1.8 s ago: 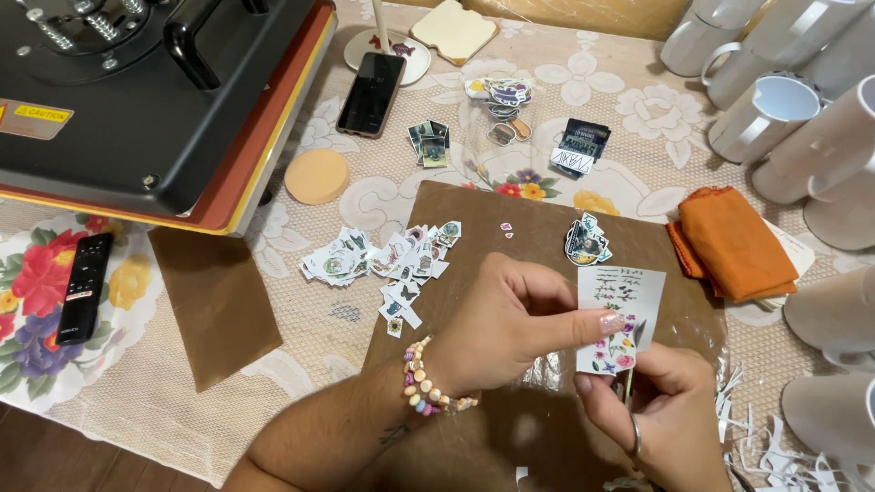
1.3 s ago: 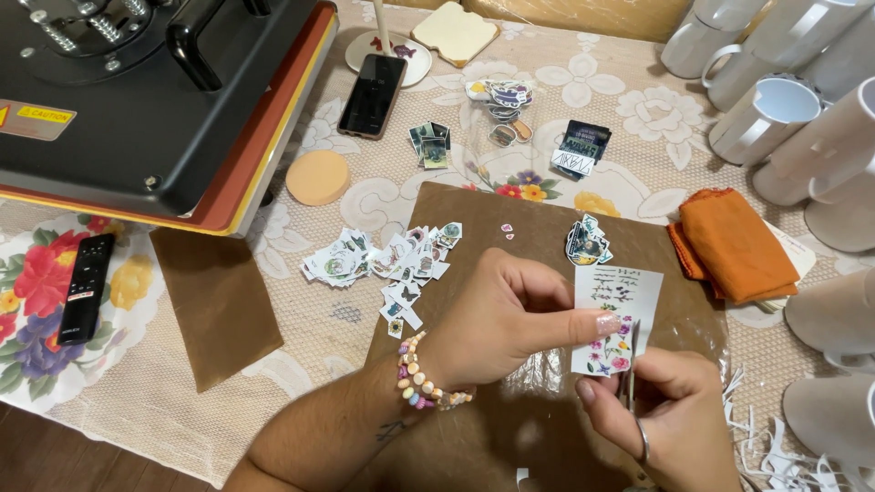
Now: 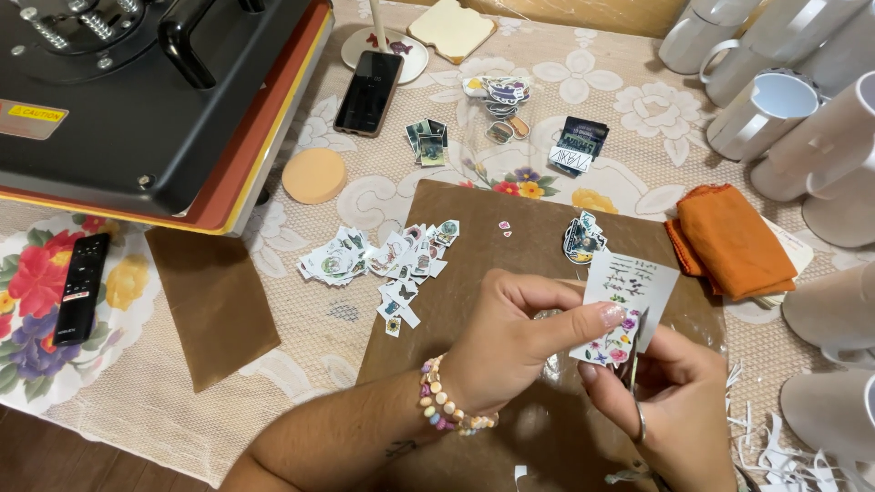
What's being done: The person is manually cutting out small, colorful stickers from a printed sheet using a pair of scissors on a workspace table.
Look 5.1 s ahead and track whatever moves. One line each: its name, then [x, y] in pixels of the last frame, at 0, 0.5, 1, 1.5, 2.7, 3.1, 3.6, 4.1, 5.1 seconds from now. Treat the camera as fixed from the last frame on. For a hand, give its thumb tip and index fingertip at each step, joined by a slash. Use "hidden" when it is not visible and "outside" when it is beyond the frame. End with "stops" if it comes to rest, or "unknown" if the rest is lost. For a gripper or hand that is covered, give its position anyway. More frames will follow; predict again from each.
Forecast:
floral printed sticker sheet: [623, 312] [626, 312] [608, 286] [612, 315] [601, 340] [602, 344] [601, 340] [603, 343] [612, 309]
small silver scissors: [634, 369] [632, 367] [625, 382] [681, 408] [656, 430] [656, 433] [655, 431] [653, 423] [678, 425]
left hand: [618, 316]/[615, 331] [620, 321]/[624, 328] [602, 290]/[573, 325] [608, 325]/[596, 333] [597, 351]/[579, 348] [598, 353]/[581, 353] [594, 350]/[579, 347] [596, 351]/[582, 351] [603, 320]/[596, 322]
right hand: [584, 368]/[590, 338] [585, 366]/[595, 352] [567, 405]/[609, 412] [620, 444]/[683, 445] [601, 473]/[659, 462] [597, 472]/[662, 465] [593, 465]/[653, 461] [596, 464]/[651, 462] [621, 477]/[664, 459]

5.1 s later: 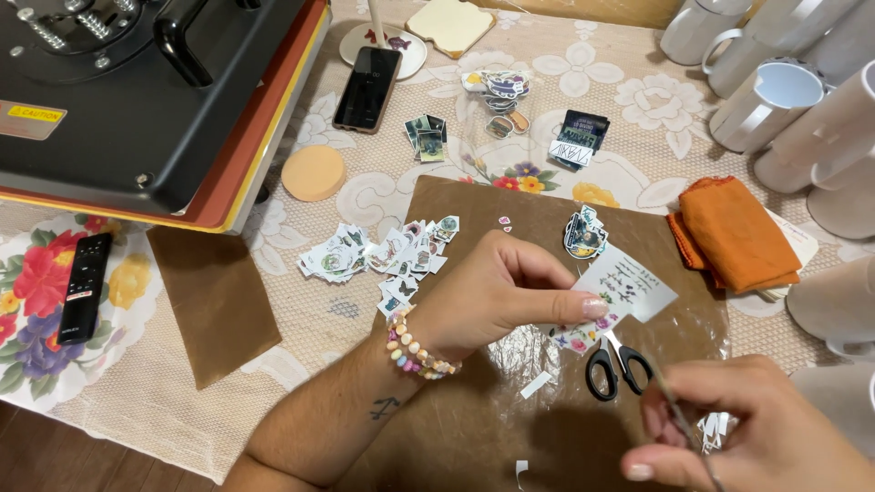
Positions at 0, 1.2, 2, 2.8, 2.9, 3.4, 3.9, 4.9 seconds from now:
floral printed sticker sheet: [610, 301] [618, 313] [614, 321] [638, 311] [636, 310] [636, 309] [631, 316] [625, 328]
small silver scissors: [678, 417] [631, 386] [631, 393] [640, 379] [637, 377] [637, 376] [638, 387] [645, 393]
left hand: [601, 311]/[594, 314] [613, 322]/[588, 335] [602, 335]/[588, 339] [619, 321]/[620, 315] [621, 322]/[621, 328] [622, 318]/[619, 339] [619, 326]/[617, 329] [614, 332]/[610, 326]
right hand: [621, 469]/[665, 451] [578, 381]/[607, 408] [576, 402]/[622, 434] [588, 377]/[612, 404] [587, 375]/[610, 403] [585, 370]/[613, 404] [580, 380]/[612, 412] [591, 407]/[627, 428]

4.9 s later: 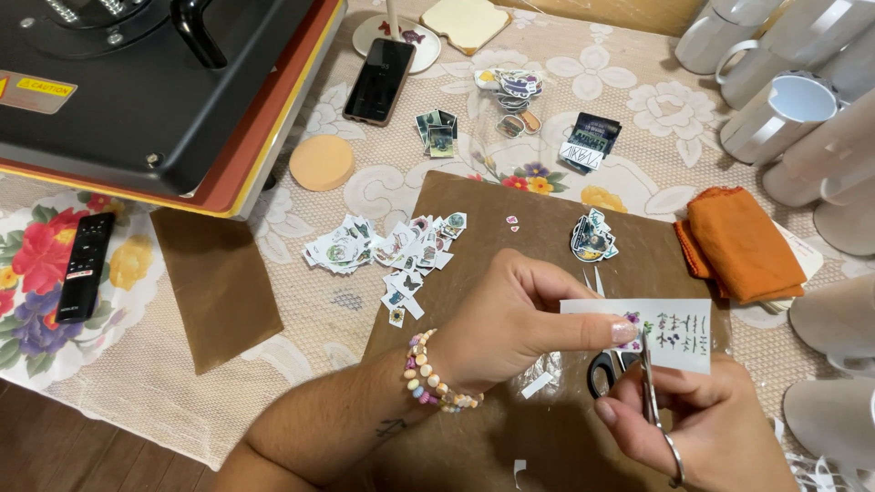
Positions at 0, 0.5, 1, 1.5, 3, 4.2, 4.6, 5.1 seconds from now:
floral printed sticker sheet: [640, 332] [640, 337] [639, 337] [639, 335] [630, 347] [625, 293] [618, 281] [616, 297]
small silver scissors: [652, 398] [652, 398] [650, 393] [646, 386] [646, 398] [648, 398] [646, 382] [648, 378]
left hand: [629, 335]/[624, 329] [628, 339]/[627, 332] [627, 338]/[630, 330] [629, 340]/[637, 321] [620, 349]/[614, 344] [612, 292]/[618, 282] [614, 289]/[607, 296] [622, 296]/[601, 320]
right hand: [598, 409]/[633, 432] [600, 411]/[631, 438] [595, 405]/[632, 431] [588, 392]/[624, 414] [590, 402]/[630, 424] [584, 440]/[622, 413] [598, 409]/[589, 321] [590, 405]/[626, 406]

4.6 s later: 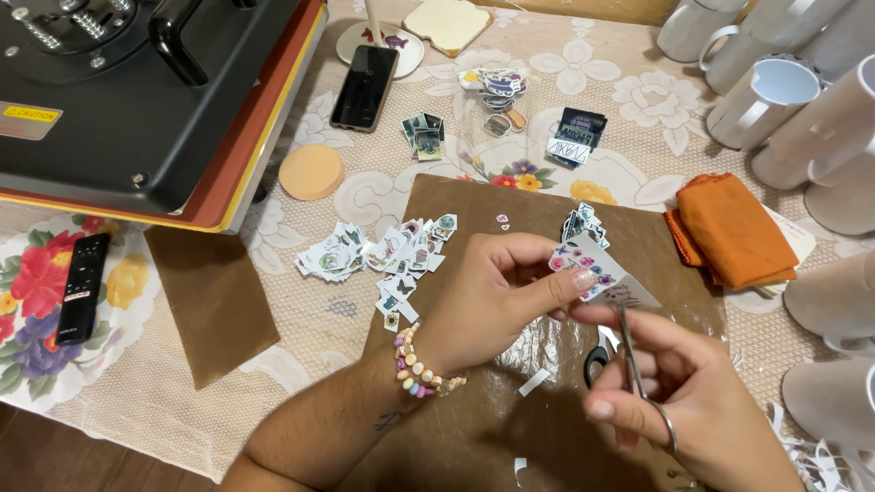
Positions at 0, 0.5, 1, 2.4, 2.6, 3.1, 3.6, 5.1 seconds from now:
floral printed sticker sheet: [597, 275] [596, 290] [587, 296] [586, 310] [585, 319] [629, 291] [605, 288] [611, 305]
small silver scissors: [634, 373] [637, 369] [632, 366] [636, 385] [639, 394] [652, 377] [622, 367] [631, 382]
left hand: [594, 282]/[588, 290] [601, 289]/[583, 314] [598, 300]/[595, 304] [598, 320]/[596, 313] [596, 333]/[591, 325] [604, 327]/[598, 313] [597, 307]/[593, 316] [602, 329]/[582, 327]
right hand: [588, 402]/[577, 315] [581, 398]/[617, 398] [579, 397]/[586, 380] [595, 440]/[599, 412] [603, 455]/[598, 418] [601, 421]/[607, 390] [565, 397]/[585, 382] [575, 417]/[604, 413]

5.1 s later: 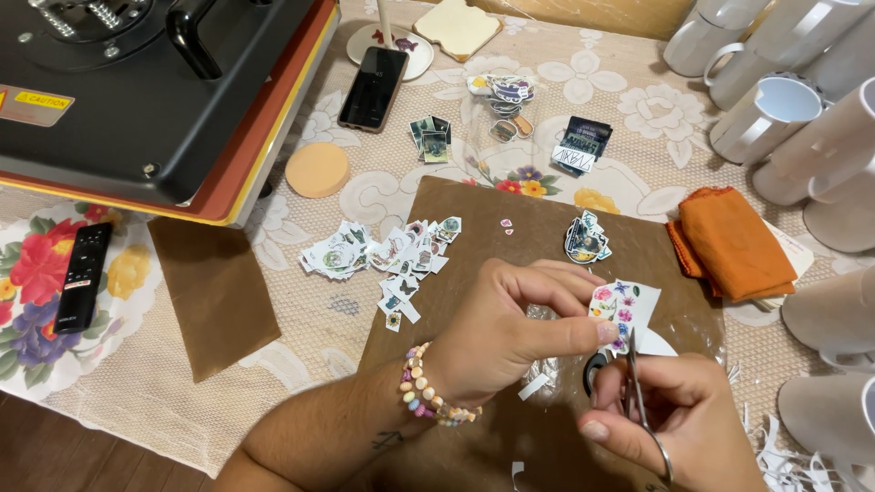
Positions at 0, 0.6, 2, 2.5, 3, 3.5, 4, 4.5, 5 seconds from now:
floral printed sticker sheet: [622, 313] [627, 314] [628, 316] [630, 320] [629, 320] [612, 331] [611, 339] stops
left hand: [612, 337]/[592, 334] [617, 337]/[599, 334] [621, 337]/[605, 349] [618, 339]/[606, 344] [617, 337]/[598, 341] [607, 300]/[603, 302] [610, 309]/[598, 315] [609, 307]/[595, 314] [613, 316]/[601, 318]
right hand: [580, 423]/[608, 420] [588, 421]/[611, 416] [581, 403]/[610, 404] [583, 401]/[608, 397] [588, 414]/[619, 412] [579, 403]/[615, 423] [582, 406]/[612, 421] [582, 404]/[614, 421] [584, 398]/[612, 413]

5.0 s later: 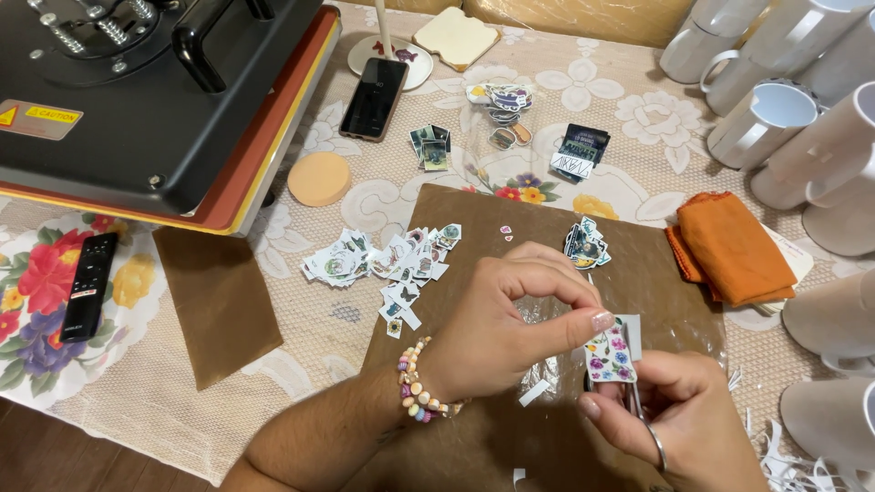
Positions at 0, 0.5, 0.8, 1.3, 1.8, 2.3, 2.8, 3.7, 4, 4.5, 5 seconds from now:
floral printed sticker sheet: [611, 348] [613, 348] [629, 342] [618, 348] [614, 351] [606, 358] [602, 366] [619, 333] [614, 330] [614, 340] [628, 324]
small silver scissors: [634, 394] [633, 393] [639, 387] [634, 389] [635, 385] [642, 396] [648, 406] [678, 364] [680, 358] [676, 351] [684, 342]
left hand: [610, 320]/[598, 323] [610, 321]/[597, 324] [623, 336]/[624, 330] [616, 340]/[616, 340] [615, 341]/[615, 337] [612, 348]/[608, 345] [613, 356]/[609, 350] [614, 328]/[624, 324] [610, 320]/[616, 316] [616, 329]/[621, 331] [622, 327]/[621, 317]
right hand: [584, 403]/[612, 418] [581, 399]/[609, 411] [584, 391]/[596, 392] [582, 387]/[594, 391] [583, 395]/[593, 396] [588, 412]/[627, 429] [594, 422]/[637, 443] [616, 371]/[626, 378] [622, 358]/[625, 374] [619, 353]/[622, 363] [627, 339]/[627, 360]

